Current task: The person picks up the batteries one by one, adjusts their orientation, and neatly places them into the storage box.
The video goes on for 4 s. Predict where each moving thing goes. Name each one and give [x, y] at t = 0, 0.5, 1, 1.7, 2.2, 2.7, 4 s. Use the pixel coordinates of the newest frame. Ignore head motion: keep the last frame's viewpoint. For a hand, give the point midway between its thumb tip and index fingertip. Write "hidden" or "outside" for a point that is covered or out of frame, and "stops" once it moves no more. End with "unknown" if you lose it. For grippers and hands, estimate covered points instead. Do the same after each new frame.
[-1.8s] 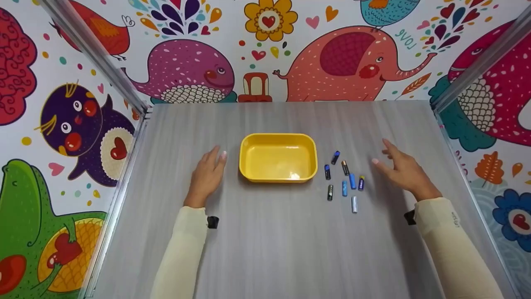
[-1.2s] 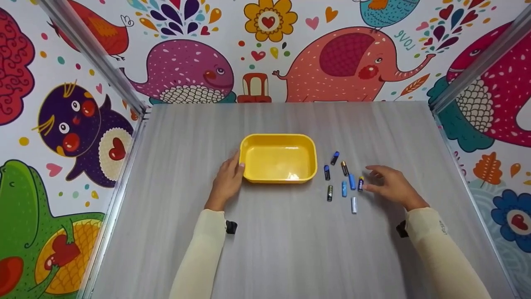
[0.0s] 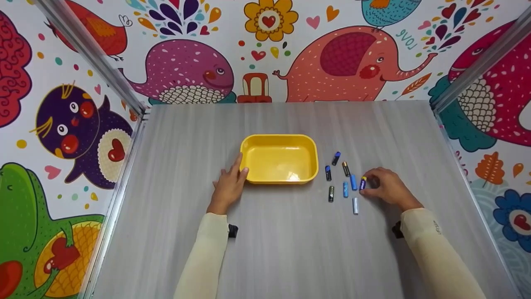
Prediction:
purple battery with yellow tip: [363, 184] [354, 172] [321, 155] [274, 151] [257, 154] [248, 161] [248, 164]
right hand: [361, 190] [352, 179] [320, 160] [273, 155] [256, 157] [249, 165] [247, 168]

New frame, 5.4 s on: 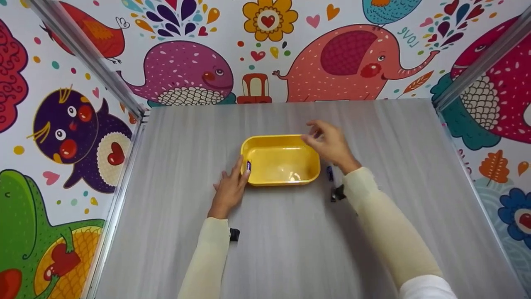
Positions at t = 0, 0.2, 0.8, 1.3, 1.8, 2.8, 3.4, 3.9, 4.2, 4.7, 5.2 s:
black and blue battery: [338, 159] [338, 159] [338, 159] [338, 159] [338, 158] [338, 158] [336, 151] [320, 145] [302, 147] [281, 149] [263, 156]
right hand: [303, 135] [325, 135] [340, 151] [338, 158] [337, 163] [336, 163] [334, 156] [318, 150] [301, 152] [279, 154] [262, 161]

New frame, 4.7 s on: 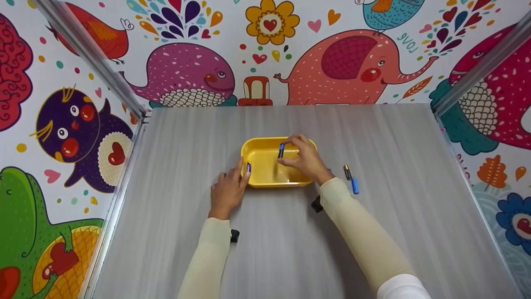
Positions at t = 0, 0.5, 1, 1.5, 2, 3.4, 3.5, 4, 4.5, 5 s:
black and blue battery: [281, 151] [264, 157] [256, 163] [255, 165] stops
right hand: [279, 156] [262, 163] [254, 168] [252, 170] [252, 171] [253, 166] [254, 163] [287, 142] [327, 144] [332, 162]

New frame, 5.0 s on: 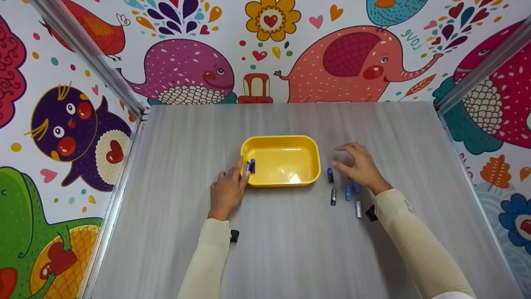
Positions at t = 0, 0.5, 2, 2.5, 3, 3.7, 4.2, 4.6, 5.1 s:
black and blue battery: [330, 175] [330, 175] [331, 175] [332, 171] [327, 158] [295, 150] [274, 149] [266, 153] [259, 161]
right hand: [333, 161] [330, 173] [329, 181] [330, 176] [324, 164] [293, 155] [273, 154] [263, 158] [256, 166]

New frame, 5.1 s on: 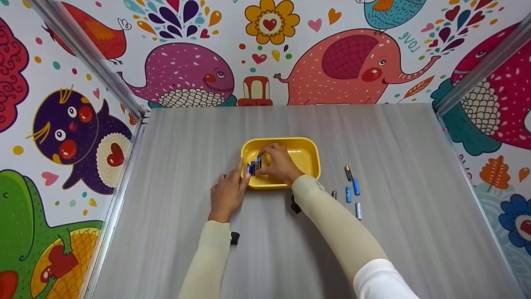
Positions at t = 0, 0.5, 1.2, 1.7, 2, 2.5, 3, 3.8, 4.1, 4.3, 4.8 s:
right hand: [256, 168] [255, 170] [256, 173] [255, 173] [255, 171] [257, 161] [278, 153] [338, 149] [349, 158] [352, 163] [350, 175]

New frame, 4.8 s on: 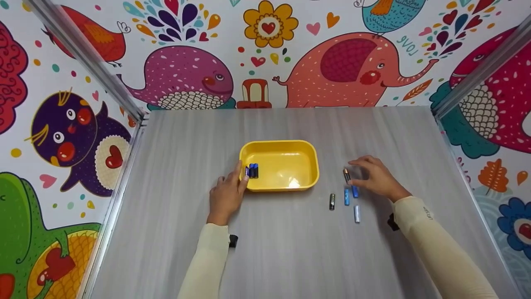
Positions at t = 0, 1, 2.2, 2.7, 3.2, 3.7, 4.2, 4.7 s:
black and copper battery: [347, 175] [345, 174] [345, 174] [340, 167] [328, 157] [307, 149] [288, 149] [274, 155]
right hand: [348, 178] [345, 179] [343, 179] [337, 174] [325, 164] [306, 154] [285, 154] [272, 159]

